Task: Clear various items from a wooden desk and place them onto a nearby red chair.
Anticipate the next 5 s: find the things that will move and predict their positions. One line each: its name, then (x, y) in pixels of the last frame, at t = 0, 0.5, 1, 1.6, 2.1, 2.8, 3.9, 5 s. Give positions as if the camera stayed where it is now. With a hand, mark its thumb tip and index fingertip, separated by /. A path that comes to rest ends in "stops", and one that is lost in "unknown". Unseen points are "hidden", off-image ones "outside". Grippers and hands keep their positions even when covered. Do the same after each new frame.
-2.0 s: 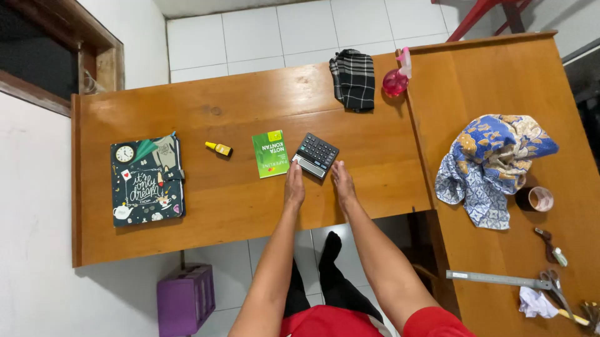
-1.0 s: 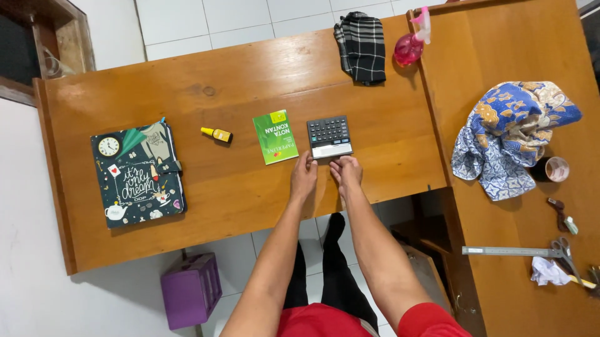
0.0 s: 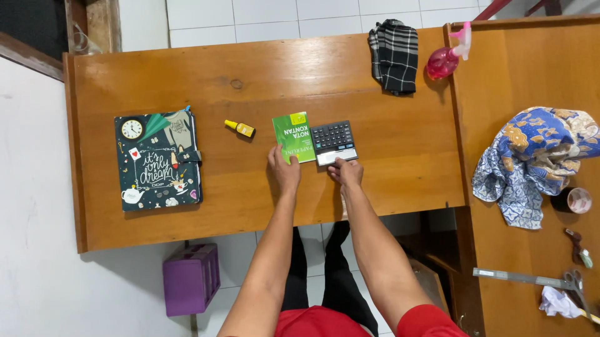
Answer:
black calculator: (334, 143) (336, 145) (350, 151) (366, 171) (379, 185) (459, 272) outside outside
green receipt book: (293, 139) (298, 144) (300, 151) (324, 166) (329, 180) (406, 231) (455, 295) outside
left hand: (292, 155)/(280, 144) (296, 155)/(291, 152) (293, 166)/(292, 158) (310, 174)/(312, 163) (316, 189)/(319, 173) (389, 230)/(397, 222) (440, 278)/(449, 280) outside
right hand: (337, 157)/(341, 161) (338, 158)/(342, 156) (360, 158)/(356, 153) (374, 174)/(367, 167) (389, 192)/(388, 184) (486, 290)/(470, 268) outside outside

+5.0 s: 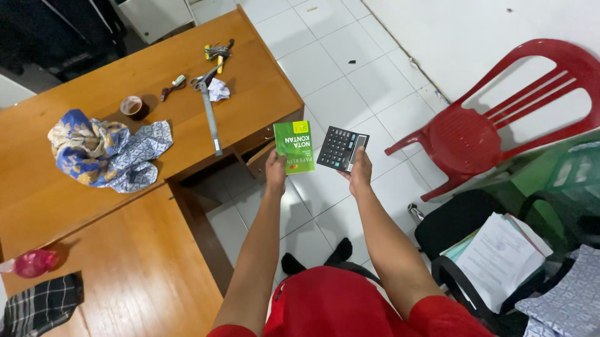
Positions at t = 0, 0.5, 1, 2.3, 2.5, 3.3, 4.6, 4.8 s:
black calculator: (342, 150) (396, 146) (435, 144) (493, 101) (507, 95) (526, 80) (457, 110) (454, 113)
green receipt book: (293, 147) (346, 136) (392, 127) (460, 73) (473, 68) (495, 58) (438, 94) (436, 97)
left hand: (284, 154)/(288, 147) (336, 140)/(340, 134) (384, 128)/(388, 123) (451, 64)/(459, 59) (461, 59)/(473, 55) (486, 52)/(491, 47) (428, 89)/(434, 85) (430, 90)/(431, 88)
right hand: (361, 147)/(353, 145) (419, 147)/(408, 144) (458, 148)/(444, 145) (512, 112)/(502, 108) (518, 106)/(512, 103) (531, 94)/(530, 89) (460, 120)/(462, 122) (458, 122)/(460, 123)

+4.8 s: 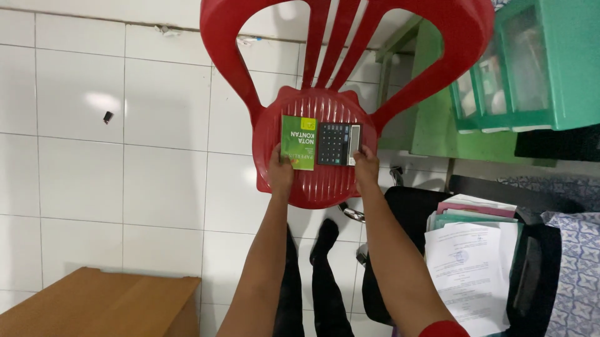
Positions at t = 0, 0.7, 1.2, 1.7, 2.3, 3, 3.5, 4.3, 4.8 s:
green receipt book: (299, 143) (383, 207) stops
left hand: (284, 155)/(282, 144) (282, 152)/(276, 144) (278, 142)/(284, 132) (266, 160)/(281, 139) (279, 193)/(290, 161) (269, 303)/(269, 247) outside outside outside
right hand: (355, 152)/(357, 144) (365, 145)/(365, 140) (369, 135)/(352, 129) (394, 138)/(366, 124) (417, 168)/(385, 144) (377, 220)/(340, 194) outside/(271, 302) outside outside

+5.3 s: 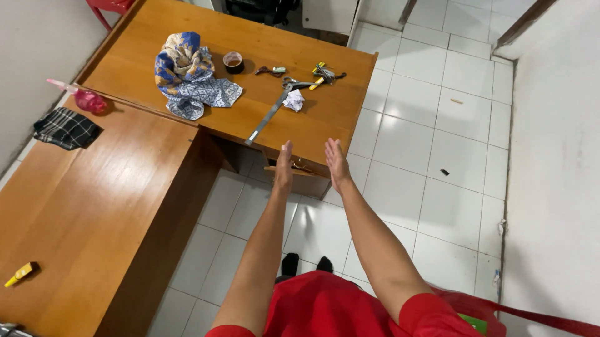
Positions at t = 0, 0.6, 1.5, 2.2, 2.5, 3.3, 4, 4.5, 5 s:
left hand: (283, 147)/(289, 140) (259, 158)/(264, 149) (140, 208)/(150, 194) (69, 261)/(81, 243) (45, 279)/(59, 261) (5, 284)/(20, 270) (2, 299)/(18, 286) outside outside
right hand: (338, 140)/(330, 138) (318, 139)/(309, 137) (197, 161)/(196, 161) (120, 200)/(124, 199) (89, 214)/(96, 215) (37, 210)/(48, 216) (24, 227)/(38, 233) outside/(1, 260) outside

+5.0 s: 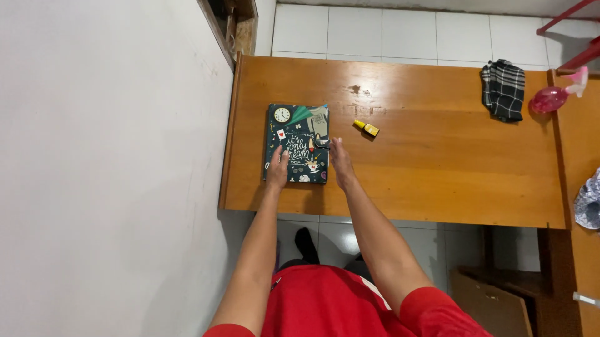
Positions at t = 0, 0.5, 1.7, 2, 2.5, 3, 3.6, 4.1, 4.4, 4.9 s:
dark illustrated planner: (297, 144) (302, 144) (337, 145) (366, 152) (412, 164) (475, 186) (568, 241) outside outside outside
left hand: (286, 152)/(281, 145) (284, 156)/(270, 148) (305, 143)/(308, 153) (340, 146)/(330, 155) (383, 156)/(375, 159) (443, 173)/(432, 175) (534, 205)/(519, 210) outside/(587, 281) outside outside
right hand: (339, 139)/(333, 138) (325, 152)/(328, 148) (370, 152)/(367, 158) (399, 165)/(392, 171) (455, 173)/(438, 175) (525, 205)/(504, 207) outside/(590, 271) outside outside outside

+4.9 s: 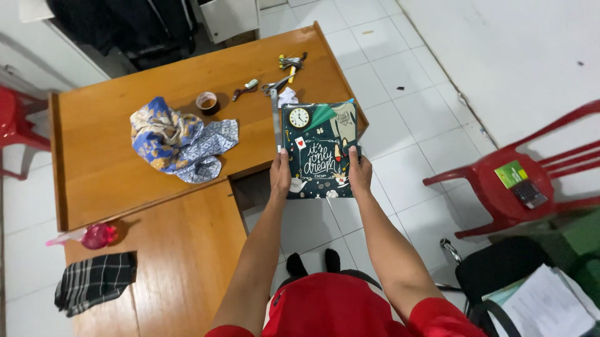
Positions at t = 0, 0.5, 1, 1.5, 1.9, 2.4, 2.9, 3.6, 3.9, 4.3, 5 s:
dark illustrated planner: (320, 151) (369, 156) (416, 157) (469, 162) (492, 153) (512, 135) (533, 124) (569, 111) (570, 106) (540, 112) (493, 133)
left hand: (283, 149)/(285, 151) (334, 144)/(338, 149) (386, 142)/(380, 147) (445, 141)/(436, 147) (473, 129)/(461, 138) (497, 107)/(483, 118) (517, 96)/(504, 108) (551, 89)/(541, 92) (555, 83)/(546, 84) (531, 90)/(524, 92) (487, 113)/(484, 112)
right hand: (352, 146)/(346, 158) (405, 160)/(393, 170) (454, 166)/(438, 174) (506, 179)/(486, 187) (527, 174)/(504, 180) (541, 157)/(516, 163) (564, 145)/(542, 150) outside/(578, 137) (599, 128)/(576, 134) (560, 136)/(541, 139) (497, 155)/(489, 155)

